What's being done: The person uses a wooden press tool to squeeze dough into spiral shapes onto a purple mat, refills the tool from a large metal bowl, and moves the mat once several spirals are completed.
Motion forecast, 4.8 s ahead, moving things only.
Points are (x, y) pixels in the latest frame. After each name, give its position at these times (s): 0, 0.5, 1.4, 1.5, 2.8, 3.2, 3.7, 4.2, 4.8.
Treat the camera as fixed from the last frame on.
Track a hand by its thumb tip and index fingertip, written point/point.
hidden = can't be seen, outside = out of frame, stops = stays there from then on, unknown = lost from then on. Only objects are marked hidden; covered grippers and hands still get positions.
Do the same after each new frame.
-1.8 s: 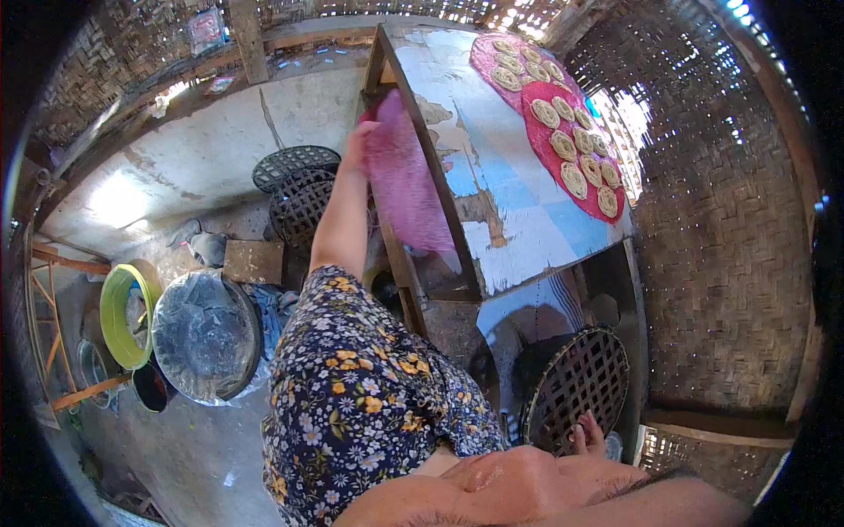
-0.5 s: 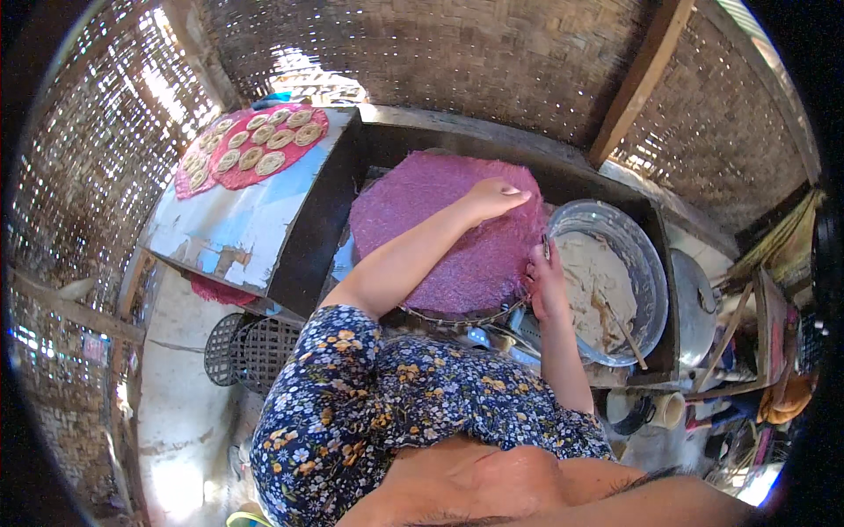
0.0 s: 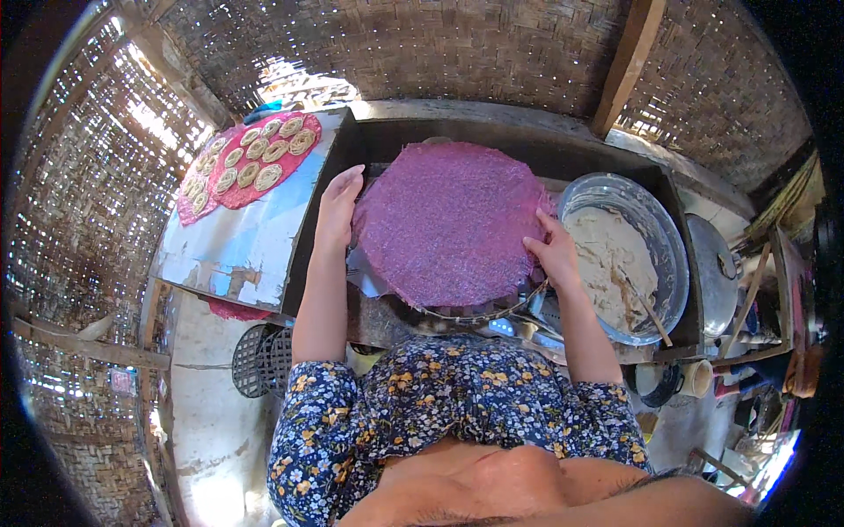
purple mesh mat: (451, 225) (514, 153) (471, 234) (471, 235) (443, 245) stops
wooden press handle with metal cylinder: (517, 327) (517, 327) (517, 327) (517, 327) (506, 285) (478, 259) (454, 246) (445, 240) (500, 250)
wooden press handle with plunger: (543, 323) (543, 323) (543, 323) (543, 323) (557, 243) (508, 234) (486, 228) (478, 226) (530, 239)
left hand: (360, 176)/(361, 167) (357, 195)/(367, 187) (387, 254)/(376, 222) (386, 254)/(375, 222) (402, 136)/(487, 87) (386, 134)/(423, 135) (338, 125)/(373, 130) (318, 122)/(348, 133) (483, 183)/(508, 206)
right hand: (529, 241)/(540, 211) (585, 178)/(563, 149) (559, 347)/(565, 319) (554, 351)/(561, 320) (612, 333)/(548, 307) (554, 276)/(533, 297) (553, 303)/(543, 297) (554, 313)/(549, 291) (570, 325)/(564, 299)

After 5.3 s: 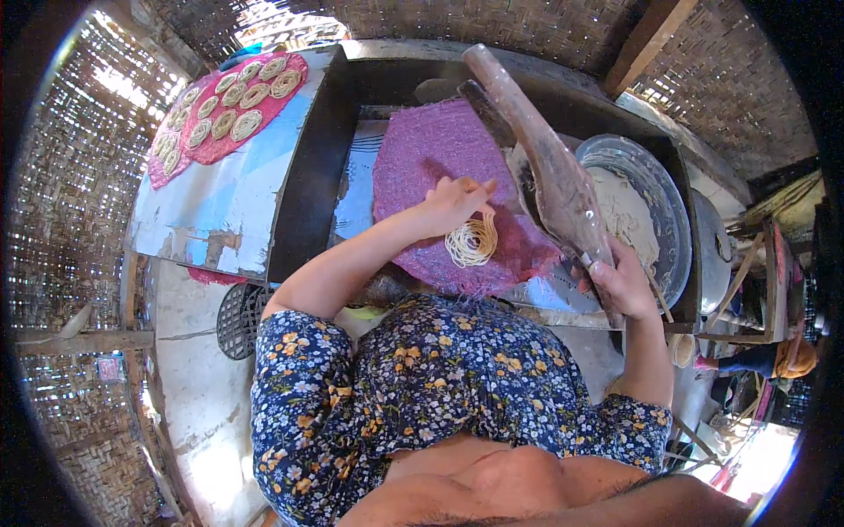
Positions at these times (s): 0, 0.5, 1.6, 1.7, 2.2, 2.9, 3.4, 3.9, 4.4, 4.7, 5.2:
wooden press handle with metal cylinder: (522, 184) (464, 198) (438, 169) (415, 163) (429, 177) (499, 171) (496, 156) (486, 154) (502, 180) (494, 174) (514, 162)
wooden press handle with plunger: (559, 184) (503, 165) (476, 149) (454, 145) (471, 175) (514, 148) (517, 135) (513, 132) (526, 173) (518, 164) (528, 145)
left hand: (486, 200)/(485, 199) (311, 47)/(389, 16) (267, 69)/(311, 29) (247, 70)/(290, 26) (302, 80)/(345, 51) (356, 44)/(406, 23) (344, 31)/(395, 7) (319, 24)/outside (371, 52)/(421, 52) (486, 87)/(519, 124) (479, 151)/(475, 156)
right hand: (594, 267)/(577, 239) (561, 217)/(530, 243) (535, 204)/(533, 199) (521, 201)/(517, 191) (529, 224)/(523, 201) (565, 188)/(557, 208) (573, 189)/(576, 207) (573, 196)/(573, 174) (581, 232)/(577, 214) (576, 229)/(574, 226) (577, 213)/(577, 212)

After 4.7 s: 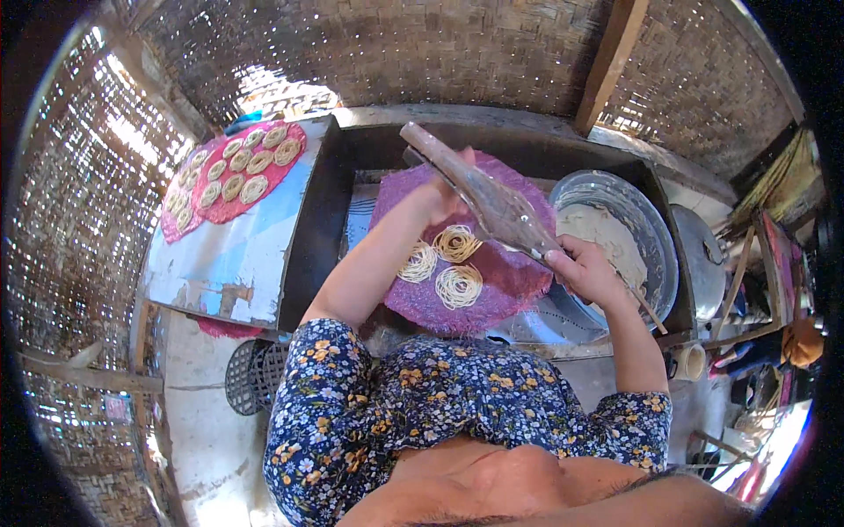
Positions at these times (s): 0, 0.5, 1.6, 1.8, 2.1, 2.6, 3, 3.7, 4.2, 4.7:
wooden press handle with metal cylinder: (480, 221) (501, 209) (525, 247) (479, 195) (494, 197) (295, 190) (228, 274) (345, 246) (358, 263) (380, 260)
wooden press handle with plunger: (501, 211) (514, 193) (617, 225) (674, 289) (642, 235) (485, 171) (400, 224) (457, 279) (462, 292) (468, 294)
wooden-handled dough spatula: (644, 304) (644, 304) (644, 304) (644, 304) (644, 304) (644, 304) (621, 301) (593, 296) (577, 298) (543, 297)
left hand: (464, 145)/(495, 174) (466, 202)/(463, 208) (489, 245)/(495, 229) (481, 216)/(485, 197) (528, 219)/(545, 181) (317, 169)/(331, 131) (239, 267)/(238, 223) (395, 265)/(389, 225) (409, 269)/(402, 230) (420, 273)/(417, 231)
right hand: (551, 256)/(551, 255) (552, 243)/(554, 244) (595, 240)/(619, 171) (712, 247)/(733, 211) (694, 262)/(701, 248) (462, 236)/(458, 222) (461, 229)/(460, 216) (604, 315)/(603, 309) (577, 302)/(577, 297) (540, 304)/(543, 302)

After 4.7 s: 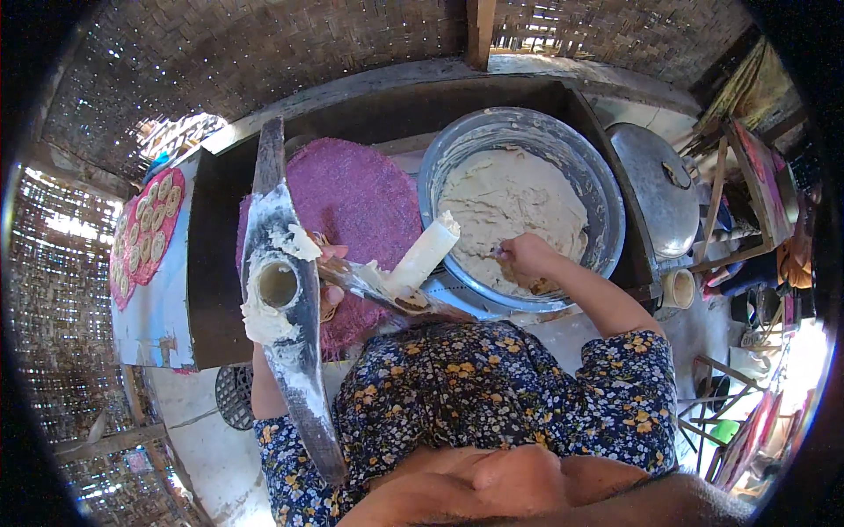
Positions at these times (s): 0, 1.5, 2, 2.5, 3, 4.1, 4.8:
wooden press handle with metal cylinder: (278, 285) (440, 164) (433, 157) (434, 146) (453, 162) (465, 129) (443, 130)
wooden press handle with plunger: (393, 292) (428, 231) (432, 246) (443, 235) (428, 229) (466, 233) (456, 228)
wooden-handled dough spatula: (504, 254) (575, 142) (543, 174) (545, 163) (549, 161) (496, 110) (523, 163)
left hand: (327, 286)/(314, 235) (434, 166)/(427, 149) (443, 163)/(435, 145) (430, 151)/(428, 138) (437, 168)/(431, 150) (459, 150)/(452, 128) (452, 156)/(445, 133)
right hand: (506, 259)/(509, 256) (608, 136)/(619, 120) (557, 154)/(568, 136) (567, 161)/(572, 142) (525, 156)/(530, 142) (540, 150)/(537, 148) (536, 172)/(545, 165)

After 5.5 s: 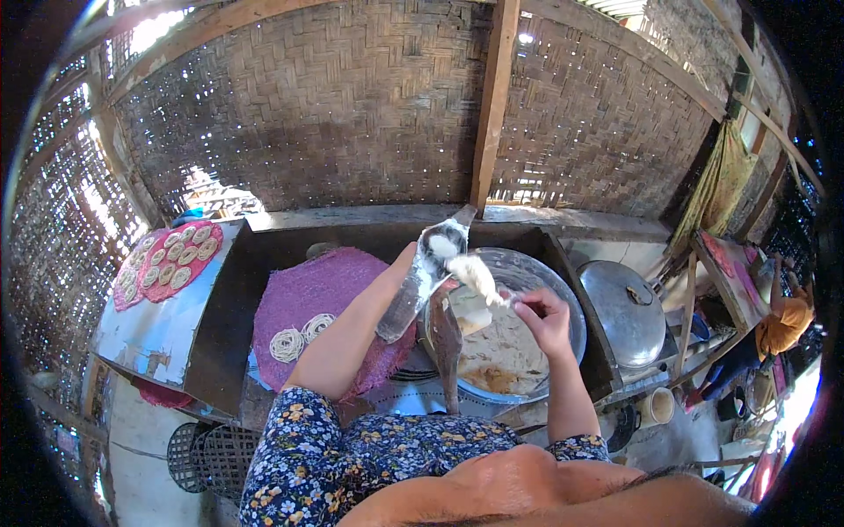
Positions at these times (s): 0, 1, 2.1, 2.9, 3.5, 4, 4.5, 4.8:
wooden press handle with metal cylinder: (438, 253) (348, 237) (333, 327) (349, 313) (375, 319) (363, 329) (339, 309) (321, 297)
wooden press handle with plunger: (446, 336) (395, 344) (450, 277) (381, 280) (408, 252) (390, 300) (360, 284) (344, 277)
wooden-handled dough spatula: (498, 296) (470, 329) (432, 383) hidden hidden hidden hidden hidden
left hand: (457, 276)/(464, 259) (343, 265)/(358, 251) (351, 353)/(354, 307) (362, 338)/(359, 308) (307, 238)/(316, 161) (287, 236)/(310, 232) (258, 226)/(276, 228) (240, 214)/(250, 220)
right hand: (519, 303)/(523, 297) (479, 336)/(483, 324) (413, 359)/(451, 261) (415, 365)/(405, 313) (463, 343)/(450, 347) (468, 355)/(454, 357) (455, 360)/(444, 339) (442, 355)/(434, 333)

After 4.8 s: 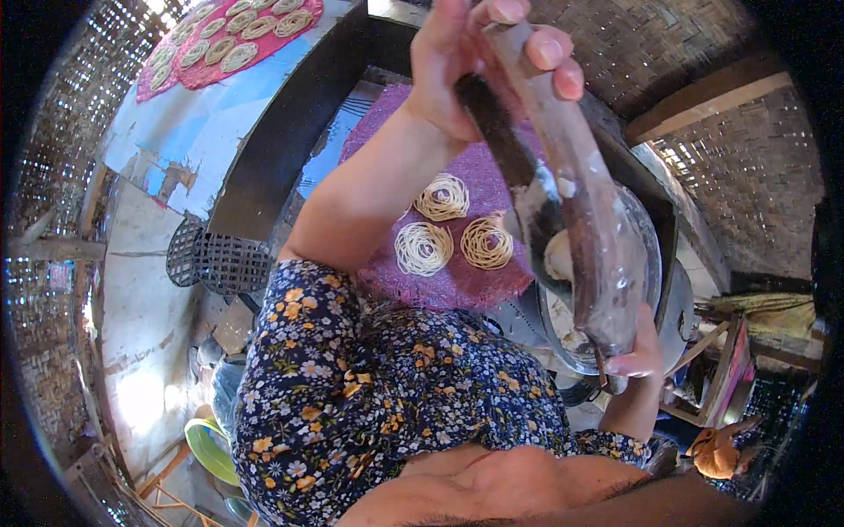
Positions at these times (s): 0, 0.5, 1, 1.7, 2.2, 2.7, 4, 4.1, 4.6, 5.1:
wooden press handle with metal cylinder: (538, 224) (543, 239) (534, 237) (634, 239) (590, 233) (549, 256) (541, 249) (542, 249) (544, 217) (510, 173)
wooden press handle with plunger: (596, 231) (587, 255) (575, 255) (680, 256) (645, 241) (616, 239) (585, 253) (584, 262) (581, 223) (548, 160)
left hand: outside/(484, 23) (522, 84)/(572, 122) (511, 219)/(518, 217) (373, 247)/(325, 205) (351, 138)/(326, 89) (484, 22)/(589, 46) (425, 10)/(487, 66) (449, 31)/(504, 92) (506, 31)/(561, 59) (431, 0)/(485, 8)
right hand: (611, 368)/(591, 299) (596, 363)/(579, 309) (589, 356)/(575, 302) (642, 346)/(626, 285) (616, 353)/(597, 278) (623, 338)/(574, 291) (600, 346)/(582, 307) (603, 351)/(584, 314) (594, 306)/(575, 279) (580, 225)/(557, 234)

